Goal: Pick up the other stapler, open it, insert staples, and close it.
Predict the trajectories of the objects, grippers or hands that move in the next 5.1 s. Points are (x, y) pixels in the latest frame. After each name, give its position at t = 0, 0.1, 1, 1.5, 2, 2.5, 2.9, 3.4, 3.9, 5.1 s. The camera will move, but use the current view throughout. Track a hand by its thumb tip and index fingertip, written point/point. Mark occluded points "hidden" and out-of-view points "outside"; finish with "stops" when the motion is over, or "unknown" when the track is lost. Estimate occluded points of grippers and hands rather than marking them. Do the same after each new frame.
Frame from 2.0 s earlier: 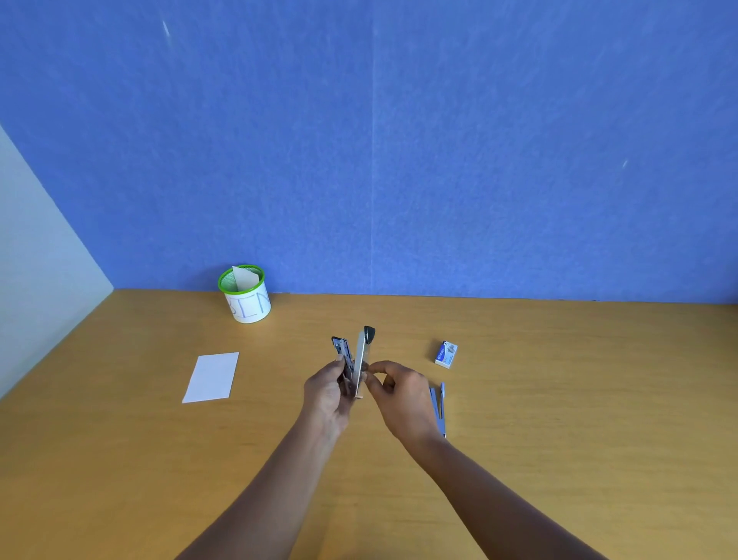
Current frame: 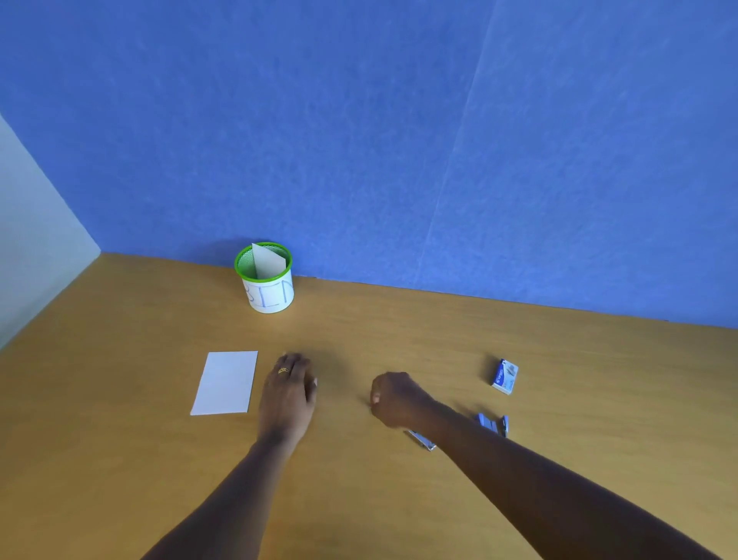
small blue and white staple box: (505, 376) (505, 376) (505, 376) (505, 376) (505, 376) (505, 376) (487, 381) (446, 384) (428, 408) (424, 441)
right hand: (383, 400)/(378, 399) (369, 383)/(365, 385) (277, 245)/(272, 248) (335, 298)/(330, 309) (426, 352)/(423, 346) (481, 380)/(496, 355) (487, 387)/(485, 359) (434, 397)/(450, 343) (427, 427)/(416, 382) (443, 417)/(446, 402)

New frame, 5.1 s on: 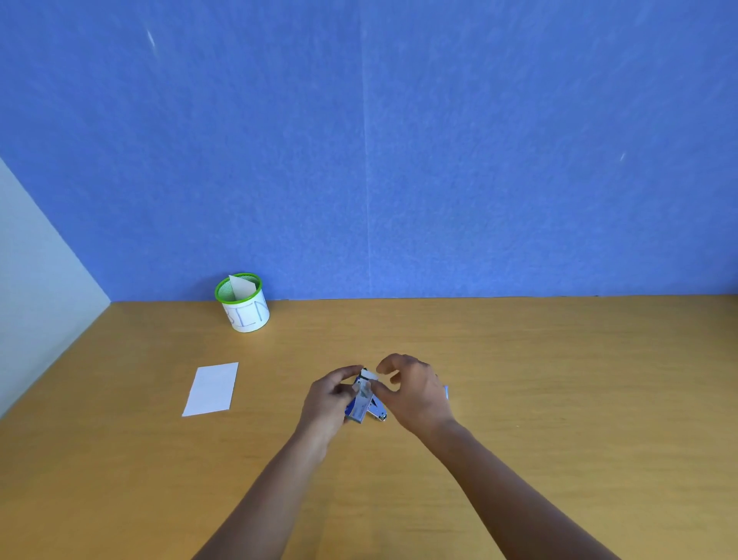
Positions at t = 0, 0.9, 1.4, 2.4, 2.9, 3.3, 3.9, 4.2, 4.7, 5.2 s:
small blue and white staple box: (360, 400) (362, 396) (358, 399) (357, 402) (361, 401) (364, 400) (365, 404) (364, 406) (368, 395) (375, 389)
strip of staples: hidden hidden hidden (381, 380) (397, 365) (413, 391) hidden hidden hidden hidden
left hand: (351, 385)/(366, 368) (355, 377)/(370, 367) (352, 380)/(366, 374) (352, 384)/(368, 377) (355, 383)/(369, 373) (357, 383)/(372, 374) (363, 387)/(374, 376) stops
right hand: (370, 377)/(376, 368) (386, 375)/(375, 372) (375, 380)/(364, 377) (386, 381)/(385, 380) (397, 371)/(401, 367) (397, 377)/(391, 375) (377, 384)/(380, 386) (373, 385)/(372, 389) (355, 421)/(364, 367) (358, 406)/(370, 374)

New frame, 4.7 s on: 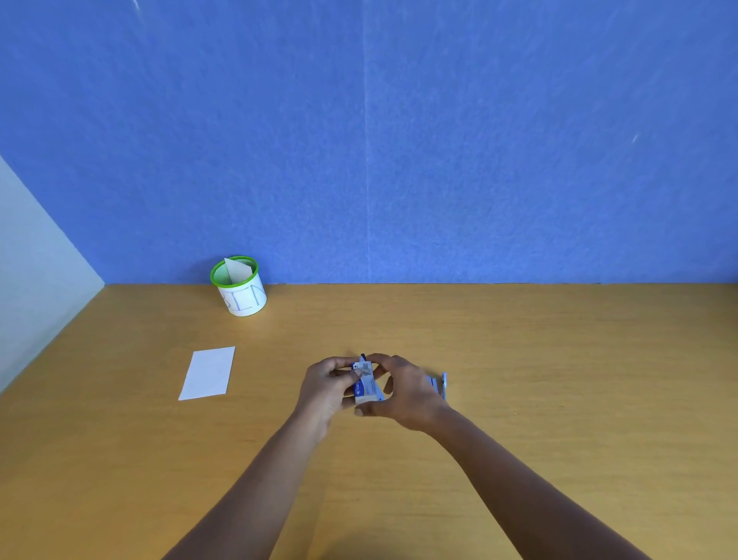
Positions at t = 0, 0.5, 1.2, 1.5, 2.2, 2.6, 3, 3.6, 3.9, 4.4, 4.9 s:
metal stapler with black tips: (372, 394) (372, 394) (372, 394) (372, 394) (372, 394) (363, 389) (364, 393) (372, 391) (360, 375) (351, 357) (333, 370)
small blue and white staple box: (366, 382) (372, 376) (436, 342) (447, 333) (452, 335) stops
left hand: (359, 372)/(362, 364) (364, 371)/(364, 365) (352, 379)/(356, 386) (346, 379)/(352, 389) (352, 380)/(351, 391) (354, 380)/(352, 391) (358, 383)/(355, 396) (349, 372)/(353, 375) (324, 364)/(328, 365) (327, 356)/(334, 354) (321, 338)/(333, 336)
right hand: (352, 408)/(362, 353) (355, 393)/(368, 360) (435, 343)/(442, 333) (446, 333)/(455, 324) (418, 332)/(424, 326) (360, 370)/(369, 354) (368, 374)/(374, 365) (379, 372)/(385, 366) (383, 360)/(383, 366) (367, 365)/(364, 364) (375, 360)/(375, 379)

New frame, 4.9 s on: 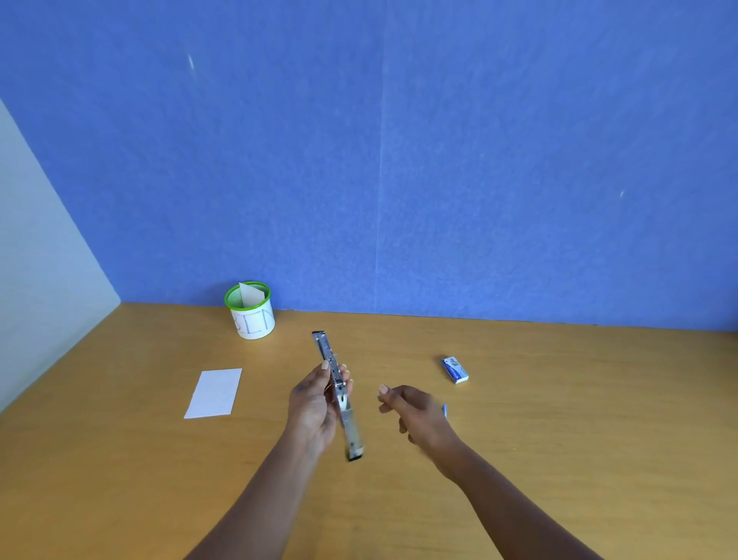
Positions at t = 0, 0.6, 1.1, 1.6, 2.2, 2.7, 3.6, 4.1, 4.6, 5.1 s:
metal stapler with black tips: (339, 394) (352, 396) (357, 395) (357, 392) (360, 394) (357, 400) (356, 403) (353, 412) stops
strip of staples: (383, 389) hidden hidden hidden (370, 352) (370, 358) (369, 368) (365, 376) hidden hidden
left hand: (330, 361)/(342, 361) (358, 361)/(372, 363) (362, 357)/(374, 364) (363, 355)/(374, 359) (364, 358)/(377, 364) (358, 364)/(372, 369) (362, 368)/(371, 377) (363, 365)/(373, 381) (354, 367)/(364, 384) (355, 363)/(367, 379)
right hand: (380, 386)/(379, 405) (361, 353)/(362, 324) (367, 342)/(371, 319) (366, 340)/(370, 314) (385, 345)/(370, 335) (359, 361)/(364, 354) (360, 374)/(366, 359) (357, 376)/(364, 366) (351, 379)/(356, 377) (351, 404)/(360, 397)

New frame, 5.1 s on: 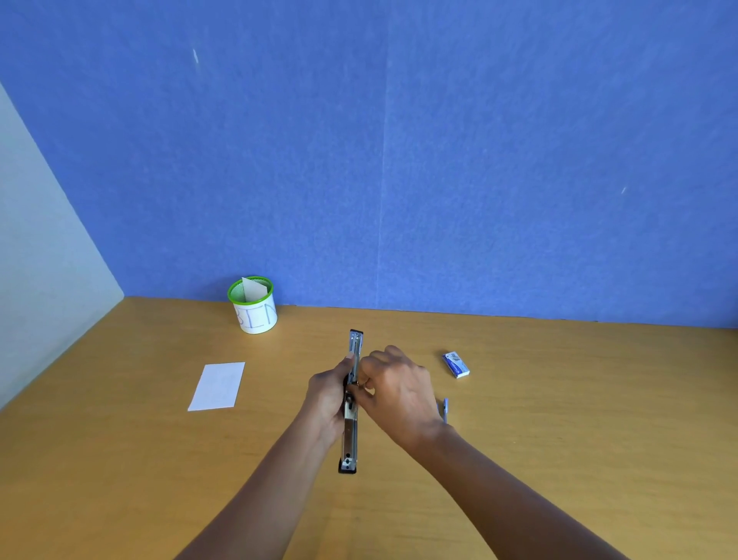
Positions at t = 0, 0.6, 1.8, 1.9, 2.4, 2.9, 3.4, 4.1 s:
metal stapler with black tips: (352, 401) (356, 387) (363, 383) (362, 383) (362, 386) stops
left hand: (357, 356)/(369, 372) (359, 360)/(377, 361) (366, 355)/(380, 362) (367, 355)/(380, 361) (367, 358)/(380, 366) (368, 362)/(382, 369) stops
right hand: (353, 397)/(362, 390) (381, 348)/(374, 354) (389, 349)/(381, 343) (389, 349)/(380, 339) (386, 355)/(378, 350) stops

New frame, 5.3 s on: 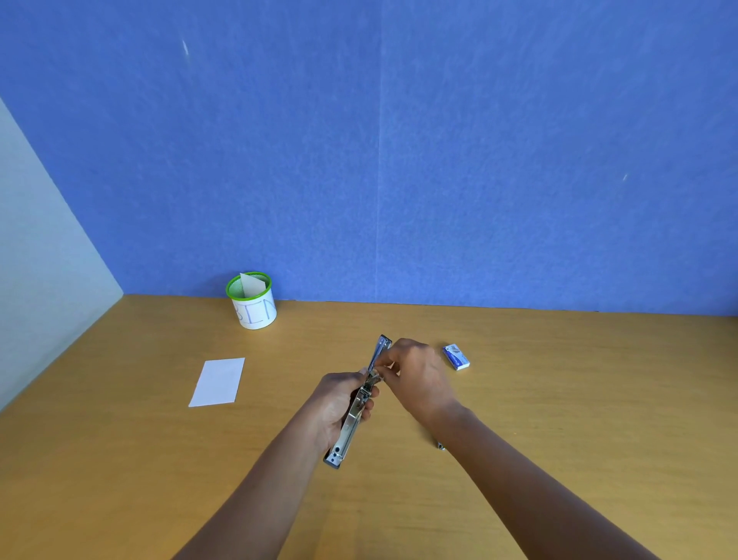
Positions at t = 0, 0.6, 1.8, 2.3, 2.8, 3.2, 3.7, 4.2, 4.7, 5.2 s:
metal stapler with black tips: (360, 400) (359, 403) (361, 405) (352, 397) (350, 397) (352, 400) (354, 400) (348, 392) (338, 385) (355, 366)
left hand: (369, 371)/(384, 382) (370, 376)/(382, 387) (372, 377)/(390, 389) (361, 370)/(373, 380) (357, 367)/(371, 378) (361, 374)/(373, 380) (362, 374)/(372, 382) (348, 363)/(365, 370) (328, 359)/(348, 358) (349, 362)/(363, 367)
right hand: (379, 359)/(375, 359) (373, 373)/(374, 367) (405, 360)/(391, 356) (369, 375)/(369, 369) (368, 365)/(363, 358) (365, 367)/(365, 351) (363, 371)/(369, 349) (362, 378)/(356, 357) (350, 411)/(345, 364) (353, 381)/(352, 376)

